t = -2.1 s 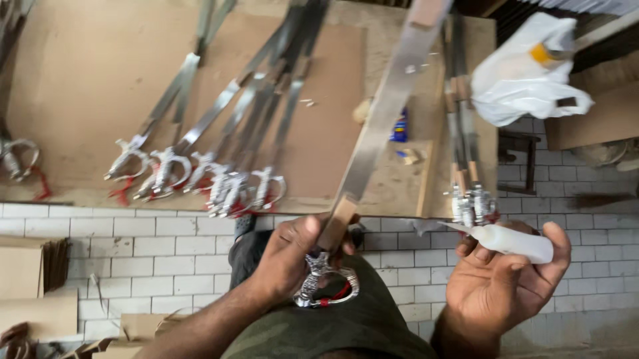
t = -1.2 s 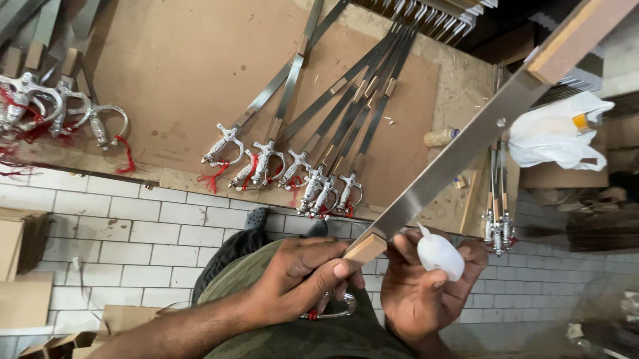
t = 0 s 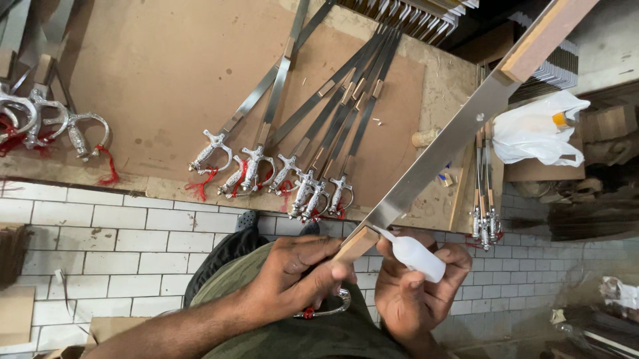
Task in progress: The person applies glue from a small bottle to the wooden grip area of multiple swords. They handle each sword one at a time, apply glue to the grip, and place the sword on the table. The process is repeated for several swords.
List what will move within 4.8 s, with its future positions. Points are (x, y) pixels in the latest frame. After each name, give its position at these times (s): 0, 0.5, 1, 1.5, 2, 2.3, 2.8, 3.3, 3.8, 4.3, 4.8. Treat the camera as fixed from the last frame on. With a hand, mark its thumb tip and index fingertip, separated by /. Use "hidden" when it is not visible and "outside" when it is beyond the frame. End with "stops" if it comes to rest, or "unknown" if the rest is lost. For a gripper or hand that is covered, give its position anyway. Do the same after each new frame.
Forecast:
white plastic glue bottle: (416, 257) (489, 310) (465, 309) (465, 300) (478, 245) (465, 232) (461, 252) (441, 248) (480, 233) (507, 233) (496, 232)
silver-hilted sword with wooden blocks: (437, 157) (434, 178) (443, 177) (456, 179) (420, 139) (401, 151) (428, 173) (420, 179) (426, 175) (436, 173) (436, 161)
left hand: (344, 264)/(356, 264) (328, 275)/(336, 282) (333, 276)/(336, 284) (335, 274)/(340, 277) (329, 236)/(342, 234) (330, 206)/(346, 225) (348, 228)/(369, 249) (352, 233)/(378, 246) (353, 238)/(379, 243) (355, 270)/(385, 253) (354, 281)/(368, 235)
right hand: (419, 280)/(443, 254) (537, 286)/(457, 285) (513, 283)/(463, 282) (461, 305)/(484, 265) (496, 268)/(520, 219) (474, 251)/(482, 212) (465, 273)/(498, 214) (439, 258)/(480, 210) (476, 244)/(530, 199) (512, 246)/(554, 202) (510, 251)/(523, 199)

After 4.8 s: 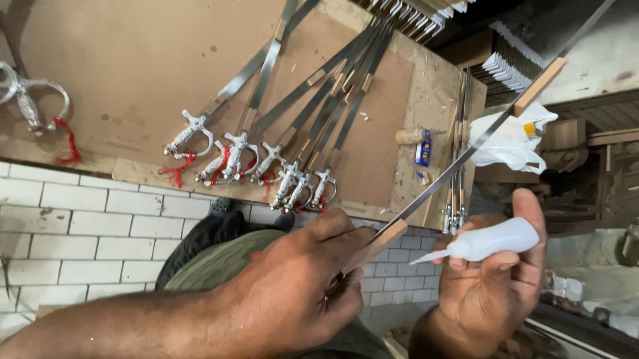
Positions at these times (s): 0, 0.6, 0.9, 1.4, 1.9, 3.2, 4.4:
white plastic glue bottle: (491, 241) (466, 258) (456, 270) (501, 256) (527, 243) (421, 318) (420, 210)
silver-hilted sword with wooden blocks: (449, 172) (457, 197) (459, 210) (461, 208) (459, 198) (401, 147) (395, 187)
left hand: (358, 289)/(374, 242) (362, 315)/(375, 262) (364, 327)/(375, 274) (358, 325)/(374, 274) (350, 312)/(367, 264) (377, 302)/(378, 211) (351, 209)/(344, 196)
right hand: (507, 263)/(517, 211) (469, 280)/(497, 216) (450, 287)/(489, 229) (496, 264)/(548, 225) (529, 268)/(566, 223) (392, 313)/(447, 322) (433, 218)/(420, 194)

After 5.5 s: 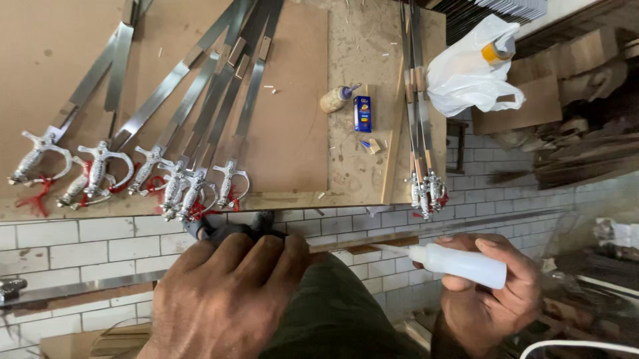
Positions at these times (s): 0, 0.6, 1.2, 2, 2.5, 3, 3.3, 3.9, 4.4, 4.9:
white plastic glue bottle: (459, 264) (472, 267) (407, 263) (425, 224) (430, 249) (425, 242) (457, 225) (465, 230) (431, 239) (432, 243)
silver-hilted sword with wooden blocks: (225, 267) (233, 256) (168, 305) (155, 298) (207, 268) (218, 259) (222, 251) (233, 251) (225, 256) (232, 251)
left hand: (302, 263)/(291, 243) (295, 258)/(290, 243) (237, 287)/(215, 276) (215, 290)/(200, 236) (267, 266)/(235, 243) (282, 258)/(250, 239) (275, 256)/(252, 225) (264, 254)/(246, 219) (259, 257)/(242, 220) (269, 251)/(253, 210)
right hand: (450, 270)/(482, 249) (460, 263)/(498, 251) (393, 264)/(422, 231) (426, 247)/(436, 205) (421, 265)/(456, 222) (415, 243)/(450, 213) (445, 223)/(487, 198) (452, 236)/(499, 211) (409, 254)/(452, 221) (415, 252)/(455, 227)

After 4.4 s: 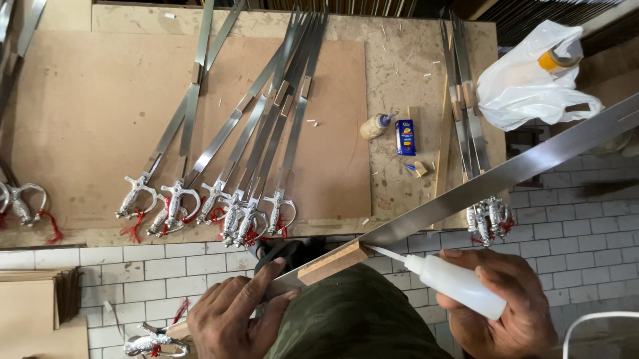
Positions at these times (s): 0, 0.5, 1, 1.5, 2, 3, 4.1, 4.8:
white plastic glue bottle: (457, 285) (460, 289) (416, 304) (356, 283) (328, 289) outside outside outside
silver-hilted sword with wooden blocks: (260, 291) (267, 285) (305, 251) (307, 251) (269, 234) (218, 135) hidden (188, 135)
silver-hilted sword with wooden blocks: (464, 145) (464, 145) (464, 145) (464, 145) (464, 145) (464, 145) (457, 154) (469, 166)
left hand: (290, 292)/(273, 258) (299, 287)/(283, 249) (307, 254)/(284, 220) (295, 259)/(279, 218) (251, 236)/(233, 204) (292, 114)/(267, 97) (472, 190)/(458, 187) (475, 239)/(457, 209)
right hand: (437, 298)/(477, 268) (445, 295)/(481, 275) (434, 327)/(431, 292) (353, 300)/(345, 295) (324, 306)/(323, 296) outside outside outside

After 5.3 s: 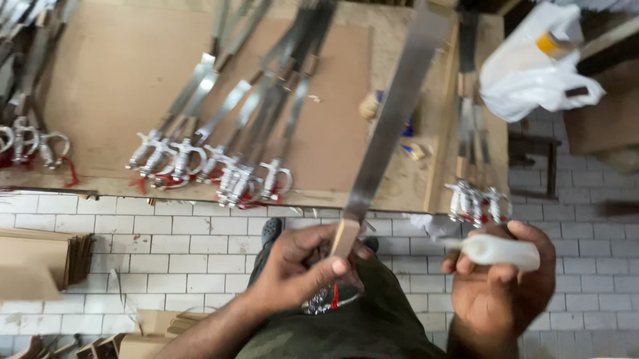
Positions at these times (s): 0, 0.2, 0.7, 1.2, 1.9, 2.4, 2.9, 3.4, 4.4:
white plastic glue bottle: (499, 252) (388, 260) (226, 265) (192, 280) (251, 252) (267, 246) (206, 225) (202, 226) (211, 223)
silver-hilted sword with wooden blocks: (389, 125) (313, 125) (171, 148) (117, 155) (82, 131) (128, 126) (108, 155) (118, 156) (129, 156)
left hand: (343, 263)/(358, 231) (251, 264)/(272, 246) (125, 286)/(146, 271) (87, 282)/(118, 268) (48, 296)/(100, 250) (101, 268)/(136, 233) (99, 281)/(130, 235) (109, 285)/(140, 239) (119, 283)/(151, 240)
right hand: (508, 274)/(515, 236) (386, 282)/(421, 221) (214, 281)/(266, 212) (194, 291)/(211, 225) (227, 270)/(293, 218) (244, 261)/(304, 215) (188, 241)/(231, 180) (196, 230)/(218, 182) (209, 219)/(224, 179)

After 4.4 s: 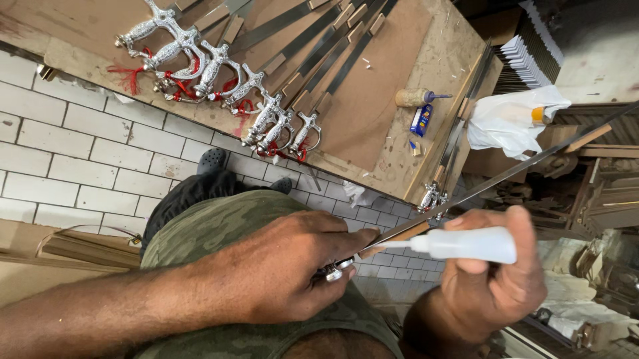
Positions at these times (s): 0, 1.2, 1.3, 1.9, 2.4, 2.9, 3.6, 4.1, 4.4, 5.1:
white plastic glue bottle: (466, 244) (463, 261) (472, 260) (491, 295) (406, 306) (398, 300) (452, 157) (347, 164) (432, 227) (453, 280)
silver-hilted sword with wooden blocks: (491, 183) (489, 181) (487, 181) (478, 154) (436, 98) (437, 85) (399, 122) (276, 148) (260, 147) (285, 207)
left hand: (344, 280)/(372, 236) (353, 255)/(384, 220) (351, 254)/(382, 219) (363, 291)/(396, 208) (364, 284)/(378, 176) (362, 278)/(377, 167) (245, 229)/(288, 176) (306, 151)/(295, 152) (296, 149)/(292, 140) (325, 232)/(352, 208)
right hand: (470, 242)/(518, 219) (466, 276)/(505, 241) (472, 274)/(517, 243) (490, 276)/(531, 274) (438, 320)/(420, 280) (415, 317)/(409, 278) (470, 175)/(452, 132) (365, 176)/(350, 140) (442, 246)/(433, 221) (453, 291)/(477, 272)

